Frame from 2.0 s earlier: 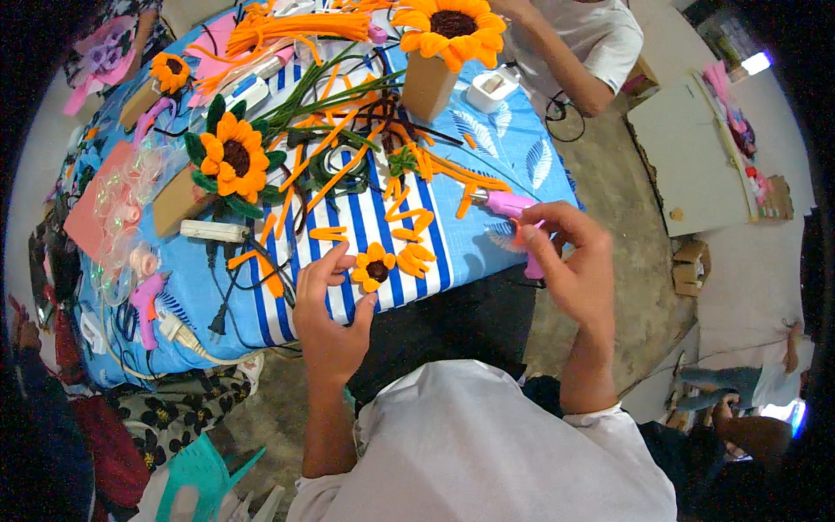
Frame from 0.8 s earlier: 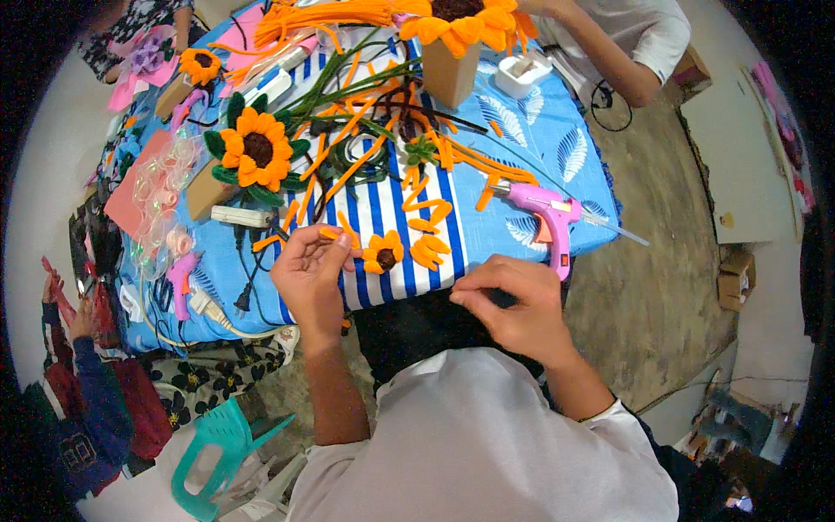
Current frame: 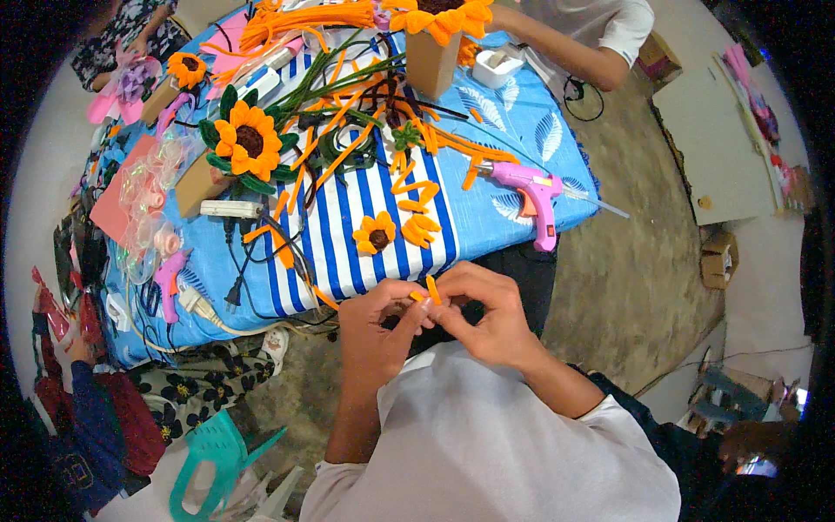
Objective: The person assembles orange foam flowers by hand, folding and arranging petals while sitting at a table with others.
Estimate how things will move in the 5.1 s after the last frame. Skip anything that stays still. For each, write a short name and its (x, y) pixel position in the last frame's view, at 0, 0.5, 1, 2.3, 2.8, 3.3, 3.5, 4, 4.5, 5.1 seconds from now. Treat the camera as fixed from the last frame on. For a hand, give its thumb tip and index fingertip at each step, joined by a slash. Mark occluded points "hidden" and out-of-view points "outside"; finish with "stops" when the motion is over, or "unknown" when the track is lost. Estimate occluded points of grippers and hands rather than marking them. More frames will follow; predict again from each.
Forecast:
orange pipe-cleaner petal bundle: (427, 294) (439, 278) (456, 287) (380, 269) (353, 221) (366, 238) (373, 228) (356, 228) (339, 229) (341, 227)
left hand: (426, 302)/(425, 297) (440, 298)/(439, 289) (450, 291)/(448, 280) (361, 263)/(350, 256) (356, 235)/(345, 224) (359, 249)/(350, 239) (354, 245)/(346, 234) (315, 203)/(307, 189) (328, 230)/(319, 217) (328, 227)/(320, 218)
right hand: (437, 304)/(442, 299) (449, 274)/(449, 267) (455, 297)/(454, 281) (441, 246)/(439, 234) (440, 221)/(435, 201) (386, 241)/(382, 227) (387, 222)/(387, 208) (414, 138)/(420, 137) (442, 136)/(450, 128) (452, 141)/(453, 131)

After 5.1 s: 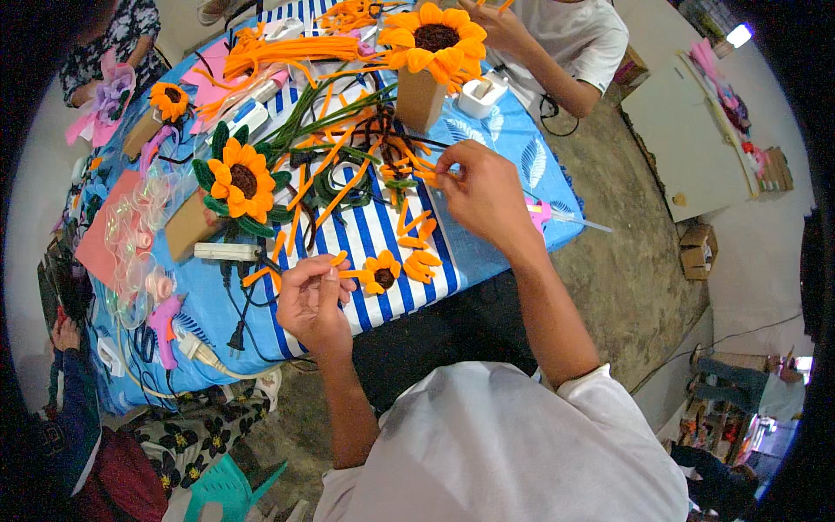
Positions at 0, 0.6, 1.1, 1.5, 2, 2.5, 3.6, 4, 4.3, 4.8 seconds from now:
orange pipe-cleaner petal bundle: (344, 269) (382, 291) (408, 284) (403, 291) (409, 299) (414, 318) (392, 321) (371, 323) (391, 317) (328, 314)
left hand: (330, 269)/(321, 260) (364, 287)/(357, 274) (401, 294)/(402, 277) (393, 298)/(395, 281) (421, 301)/(399, 281) (417, 314)/(401, 307) (421, 315)/(390, 319) (396, 317)/(364, 312) (389, 324)/(372, 323) (344, 314)/(329, 307)
right hand: (445, 177)/(445, 167) (425, 277)/(422, 265) (434, 305)/(433, 277) (431, 311)/(425, 277) (435, 316)/(428, 283) (447, 321)/(452, 294) (435, 309)/(450, 305) (418, 315)/(431, 314) (413, 317)/(423, 316) (432, 233)/(435, 225)

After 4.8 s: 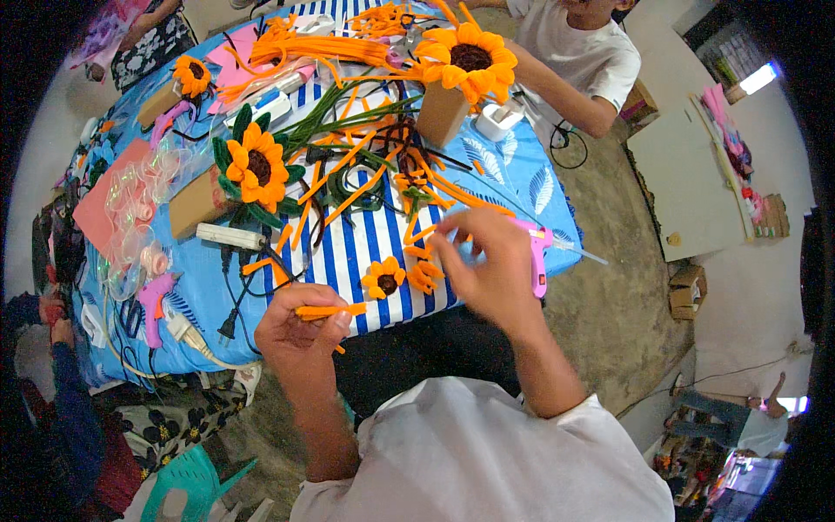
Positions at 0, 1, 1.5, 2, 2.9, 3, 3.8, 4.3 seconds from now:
orange pipe-cleaner petal bundle: (330, 311) (397, 344) (410, 346) (413, 356) (414, 371) (413, 369) (396, 352) (369, 347)
left hand: (346, 312)/(333, 303) (391, 336)/(391, 311) (407, 336)/(400, 320) (410, 353)/(403, 346) (406, 372)/(395, 368) (403, 371)/(392, 368) (389, 351)/(379, 346) (376, 333)/(370, 329)
right hand: (442, 243)/(445, 236) (425, 330)/(424, 327) (431, 342)/(420, 331) (411, 389)/(409, 330) (418, 393)/(412, 349) (424, 389)/(419, 354) (423, 353)/(413, 337) (404, 358)/(397, 346)

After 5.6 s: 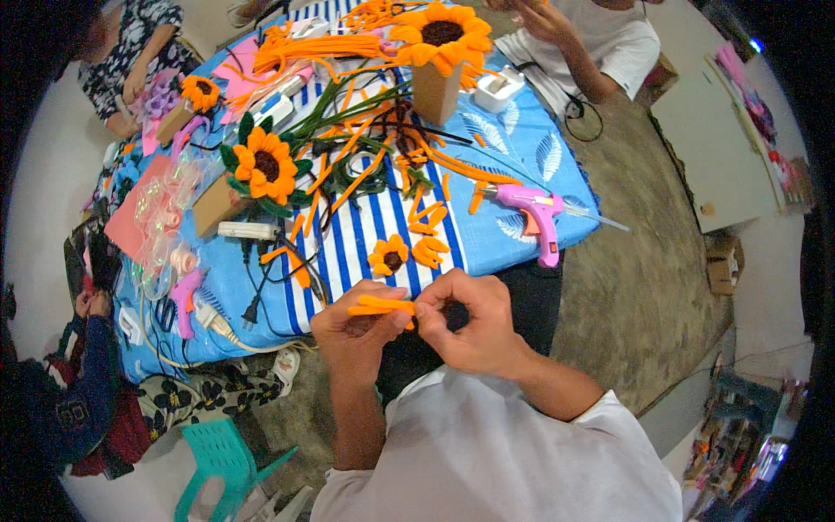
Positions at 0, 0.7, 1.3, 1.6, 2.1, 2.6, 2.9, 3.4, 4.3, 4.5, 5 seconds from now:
orange pipe-cleaner petal bundle: (384, 308) (391, 308) (375, 319) (355, 313) (364, 308) (360, 295) (356, 288) (367, 284) (380, 292) (373, 293) (369, 275)
short orange pipe-cleaner piece: (476, 198) (476, 198) (476, 198) (470, 206) (460, 219) (467, 213) stops
left hand: (400, 306)/(393, 294) (405, 316)/(391, 305) (385, 324)/(369, 313) (364, 320)/(345, 316) (367, 316)/(350, 302) (359, 303)/(349, 302) (357, 302)/(351, 298) (366, 300)/(359, 292) (373, 305)/(367, 300) (362, 302)/(352, 289) (363, 280)/(358, 260)
right hand: (416, 309)/(425, 307) (413, 299)/(410, 307) (491, 190)/(484, 184) (474, 204)/(468, 195) (469, 209)/(455, 199) (474, 130)/(469, 128) (438, 154)/(435, 150) (462, 143)/(465, 140) (411, 190)/(412, 185) (410, 182)/(412, 172) (403, 265)/(395, 256)

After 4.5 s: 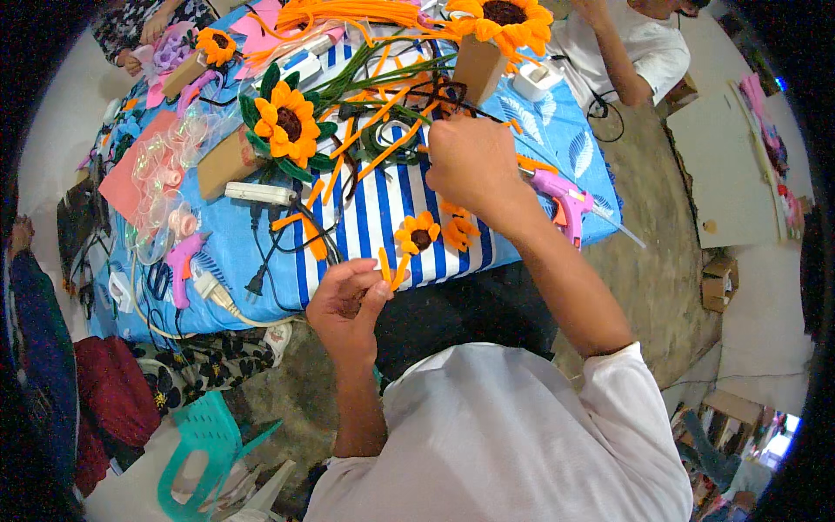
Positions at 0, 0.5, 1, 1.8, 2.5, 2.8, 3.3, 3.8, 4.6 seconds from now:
orange pipe-cleaner petal bundle: (394, 271) (399, 252) (425, 263) (456, 282) (425, 288) (425, 278) (419, 276) (423, 281) (413, 292)
left hand: (382, 280)/(372, 266) (390, 258)/(386, 235) (418, 258)/(397, 232) (454, 287)/(437, 249) (436, 281)/(430, 275) (433, 268)/(428, 261) (428, 263)/(422, 263) (434, 267)/(429, 268) (426, 284)/(410, 287)
right hand: (444, 158)/(446, 148) (437, 246)/(430, 236) (454, 264)/(446, 250) (454, 305)/(458, 268) (441, 315)/(435, 293) (440, 319)/(435, 299) (443, 299)/(438, 285) (451, 300)/(449, 292) (451, 303)/(447, 289)

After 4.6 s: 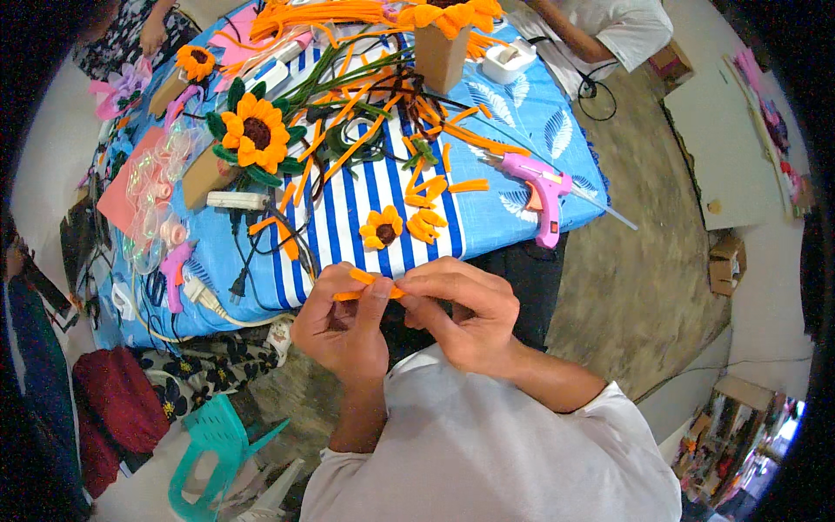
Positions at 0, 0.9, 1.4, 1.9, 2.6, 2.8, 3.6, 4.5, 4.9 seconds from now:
orange pipe-cleaner petal bundle: (372, 286) (392, 281) (397, 273) (371, 325) (444, 294) hidden hidden (446, 288) (477, 294)
left hand: (386, 277)/(369, 281) (399, 291)/(399, 289) (399, 287)/(395, 283) (381, 337)/(368, 331) (422, 307)/(417, 299) (431, 293)/(432, 280) (436, 270)/(438, 266) (458, 292)/(450, 288) (468, 301)/(467, 299)
right hand: (413, 296)/(406, 281) (412, 296)/(406, 290) (413, 294)/(409, 287) (398, 329)/(391, 322) (451, 326)/(440, 303) (467, 304)/(461, 283) (467, 288)/(469, 263) (488, 298)/(496, 278) (512, 325)/(508, 304)

